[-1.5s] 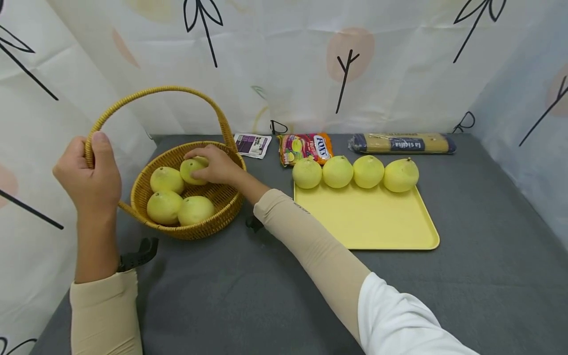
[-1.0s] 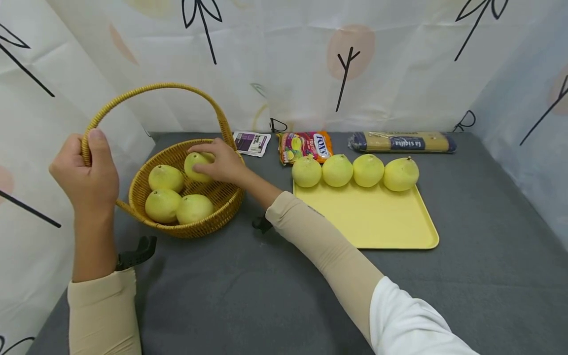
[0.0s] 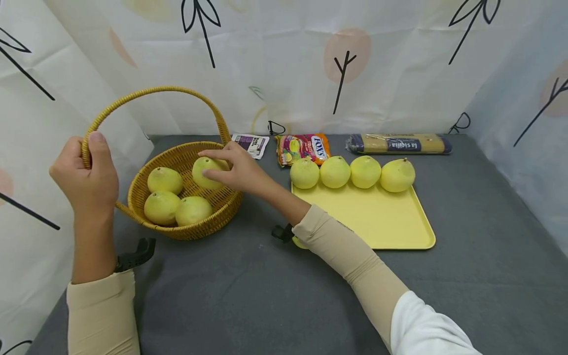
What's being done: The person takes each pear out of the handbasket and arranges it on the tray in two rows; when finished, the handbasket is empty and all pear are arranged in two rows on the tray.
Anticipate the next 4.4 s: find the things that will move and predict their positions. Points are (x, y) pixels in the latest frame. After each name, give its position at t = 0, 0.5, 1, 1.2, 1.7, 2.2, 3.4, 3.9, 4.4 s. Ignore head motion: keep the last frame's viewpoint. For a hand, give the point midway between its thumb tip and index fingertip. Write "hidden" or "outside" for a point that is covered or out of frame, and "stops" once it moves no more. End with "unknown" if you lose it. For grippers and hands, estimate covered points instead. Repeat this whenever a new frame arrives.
yellow-green pear: (208, 173) (219, 177) (250, 181) (263, 187) (294, 196) (306, 199) hidden (306, 198) (306, 198)
right hand: (200, 164) (212, 169) (245, 173) (257, 179) (288, 190) (301, 195) (237, 193) (188, 201) (183, 210)

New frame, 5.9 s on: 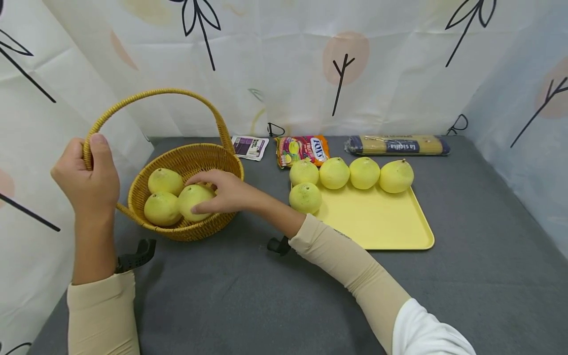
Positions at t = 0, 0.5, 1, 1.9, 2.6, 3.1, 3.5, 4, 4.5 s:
yellow-green pear: (196, 202) (204, 197) (226, 192) (274, 190) (313, 178) (329, 178) (335, 185) (339, 195) (339, 198)
right hand: (186, 199) (197, 191) (219, 186) (270, 184) (313, 173) (328, 170) (332, 178) (336, 189) (337, 192)

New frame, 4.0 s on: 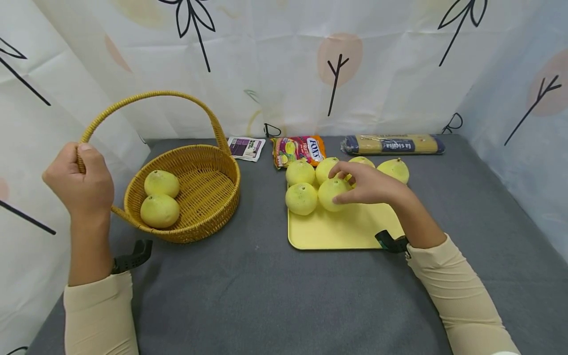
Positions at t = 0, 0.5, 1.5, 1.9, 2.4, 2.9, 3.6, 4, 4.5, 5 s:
yellow-green pear: (162, 184) (162, 184) (162, 184) (162, 184) (162, 184) (162, 184) (160, 183) (159, 184) (169, 181) (183, 185)
right hand: (331, 189) (332, 192) (327, 187) (294, 175) (223, 166) (175, 169) (156, 188) (156, 190) (163, 185) (177, 187)

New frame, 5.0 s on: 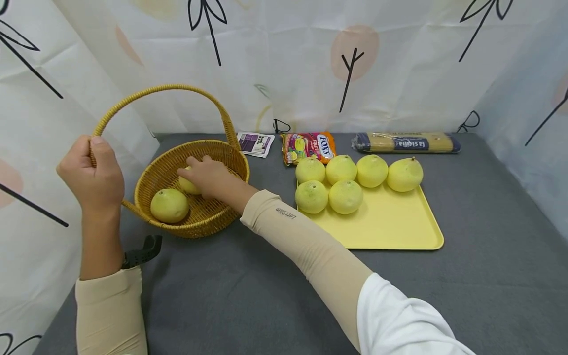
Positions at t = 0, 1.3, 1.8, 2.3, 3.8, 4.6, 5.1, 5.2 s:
yellow-green pear: (193, 180) (209, 191) (203, 181) (203, 175) (215, 186) (234, 189) (263, 192) (269, 191)
right hand: (187, 182) (198, 191) (189, 182) (192, 174) (201, 182) (219, 184) (247, 181) (254, 181)

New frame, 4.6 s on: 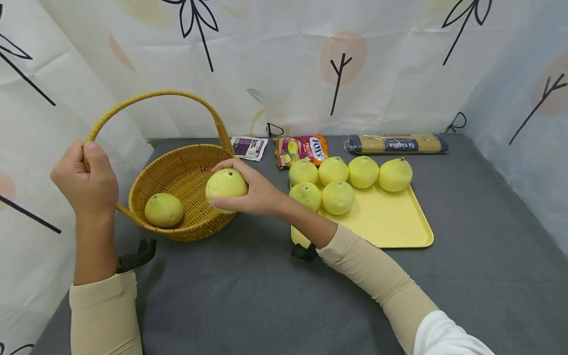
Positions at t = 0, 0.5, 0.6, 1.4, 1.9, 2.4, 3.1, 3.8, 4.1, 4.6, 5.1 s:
yellow-green pear: (226, 190) (254, 192) (260, 192) (327, 183) (361, 181) (375, 181) (373, 198) stops
right hand: (212, 186) (239, 182) (246, 182) (318, 169) (360, 159) (373, 160) (359, 185) (369, 190) (369, 189) (363, 179) (275, 179)

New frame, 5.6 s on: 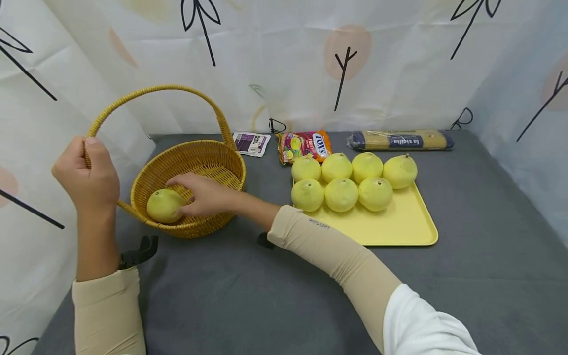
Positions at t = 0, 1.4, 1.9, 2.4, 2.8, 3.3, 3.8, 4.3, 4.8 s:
yellow-green pear: (166, 206) (167, 204) (170, 202) (181, 196) (186, 197) (202, 193) (216, 195) (253, 202) (299, 205)
right hand: (169, 200) (160, 203) (163, 202) (173, 196) (181, 196) (195, 192) (209, 194) (247, 200) (297, 205)

